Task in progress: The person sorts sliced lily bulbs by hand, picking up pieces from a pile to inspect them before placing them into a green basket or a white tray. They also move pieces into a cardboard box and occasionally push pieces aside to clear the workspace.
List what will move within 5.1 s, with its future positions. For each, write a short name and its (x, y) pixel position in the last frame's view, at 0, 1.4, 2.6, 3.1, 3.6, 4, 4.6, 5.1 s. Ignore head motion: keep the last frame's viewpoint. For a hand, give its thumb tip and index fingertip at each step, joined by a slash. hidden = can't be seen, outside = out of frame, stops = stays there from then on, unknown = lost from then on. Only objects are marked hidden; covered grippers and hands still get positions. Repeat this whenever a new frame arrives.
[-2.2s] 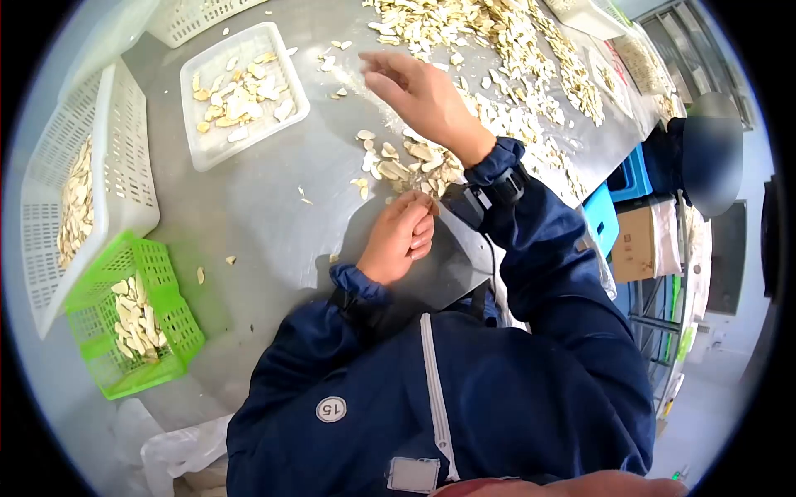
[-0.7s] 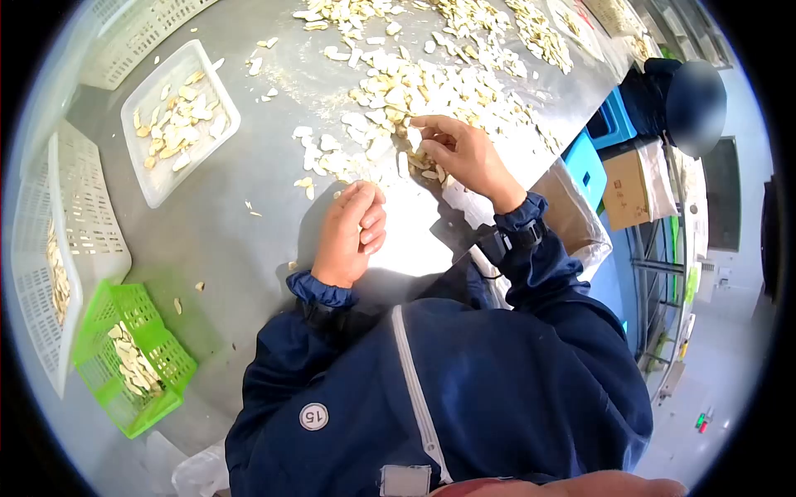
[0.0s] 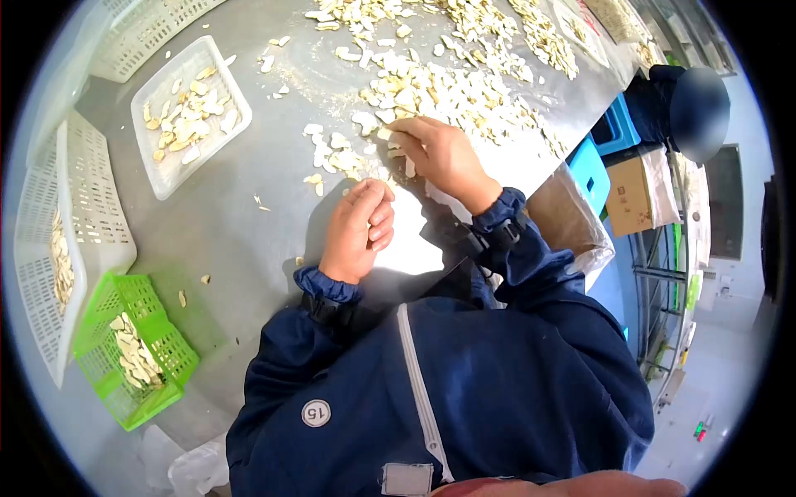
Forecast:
loose pile of lily bulb slices: (429, 109) (426, 125) stops
left hand: (377, 182)/(382, 202) (383, 189)/(391, 188) (377, 184)/(395, 186) (396, 195)/(406, 192) stops
right hand: (401, 141)/(394, 130) (467, 128)/(462, 110) (448, 139)/(448, 134) (468, 149)/(466, 139) (458, 135)/(452, 121) (452, 177)/(452, 165) (435, 178)/(439, 164) (454, 151)/(447, 132)

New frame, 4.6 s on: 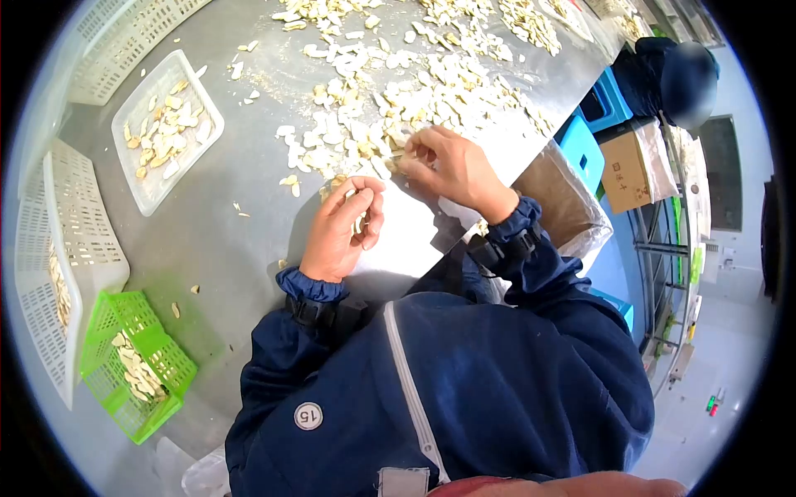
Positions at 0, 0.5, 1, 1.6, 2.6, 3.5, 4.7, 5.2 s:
handful of lily bulb slices: (359, 224) (359, 223) (361, 207) (359, 210) (374, 206) (353, 215) stops
large pale lily bulb slice: hidden hidden (410, 165) (414, 168) (312, 167) hidden hidden hidden
left hand: (367, 191)/(378, 188) (368, 190)/(378, 189) (347, 179)/(376, 174) (362, 189)/(376, 175) (367, 184)/(378, 180) (354, 185)/(366, 180) (340, 178)/(356, 177) (345, 178)/(359, 178)
right hand: (410, 168)/(414, 153) (429, 138)/(421, 119) (430, 164)/(423, 145) (439, 171)/(435, 159) (330, 172)/(325, 162) (471, 172)/(465, 161) (481, 147)/(478, 137) (477, 124)/(477, 117)

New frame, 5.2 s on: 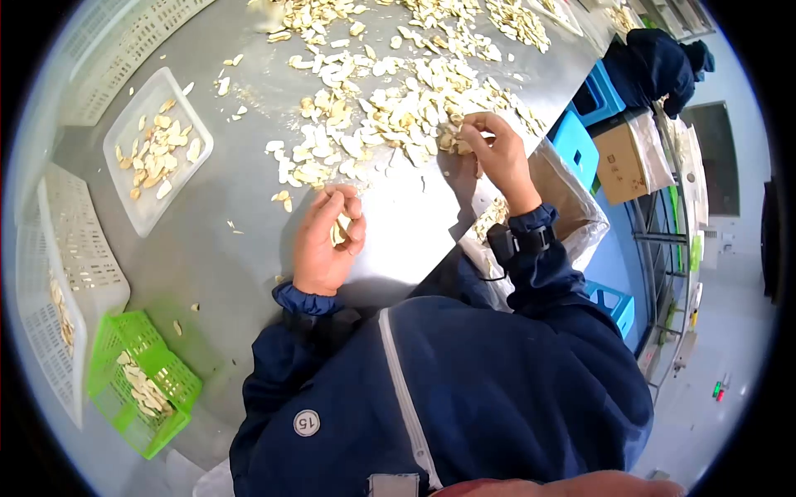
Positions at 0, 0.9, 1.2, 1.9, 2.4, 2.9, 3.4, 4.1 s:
loose pile of lily bulb slices: (398, 118) (397, 121) (392, 117) (400, 118) (405, 115) (394, 116) (382, 123) (388, 121)
right hand: (467, 130)/(466, 122) (456, 162)/(453, 151) (436, 157)/(433, 147) (407, 192)/(397, 182) (478, 129)/(481, 121) (411, 137)/(415, 132) (367, 164)/(349, 147) (421, 144)/(406, 135)

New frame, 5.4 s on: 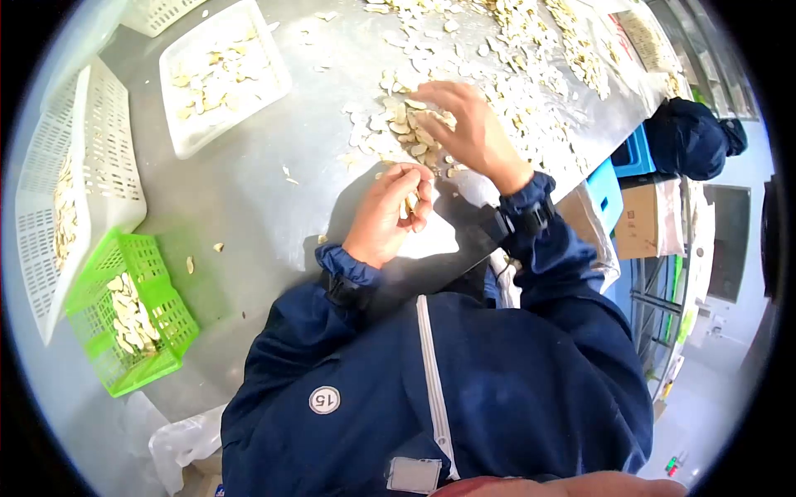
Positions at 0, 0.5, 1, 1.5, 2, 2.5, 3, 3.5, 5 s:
handful of lily bulb slices: (409, 204) (409, 207) (409, 206) (421, 223) (418, 215) (346, 163) (474, 147) (393, 184) (449, 179)
loose pile of lily bulb slices: (454, 124) (477, 127) (473, 124) (472, 123) (493, 123) (517, 124) (543, 122) (538, 120) (542, 126)
left hand: (413, 172)/(425, 176) (415, 172)/(427, 177) (413, 172)/(425, 177) (435, 189)/(446, 199) (431, 184)/(438, 193) (346, 130)/(356, 127) (481, 146)/(487, 119) (395, 149)/(406, 148) (471, 176)/(465, 172)
right hand: (425, 116)/(415, 98) (437, 143)/(433, 130) (424, 140)/(423, 125) (458, 136)/(459, 128) (453, 160)/(452, 153) (456, 163)/(457, 152) (546, 195)/(549, 182) (482, 180)/(480, 158) (483, 185)/(483, 176)

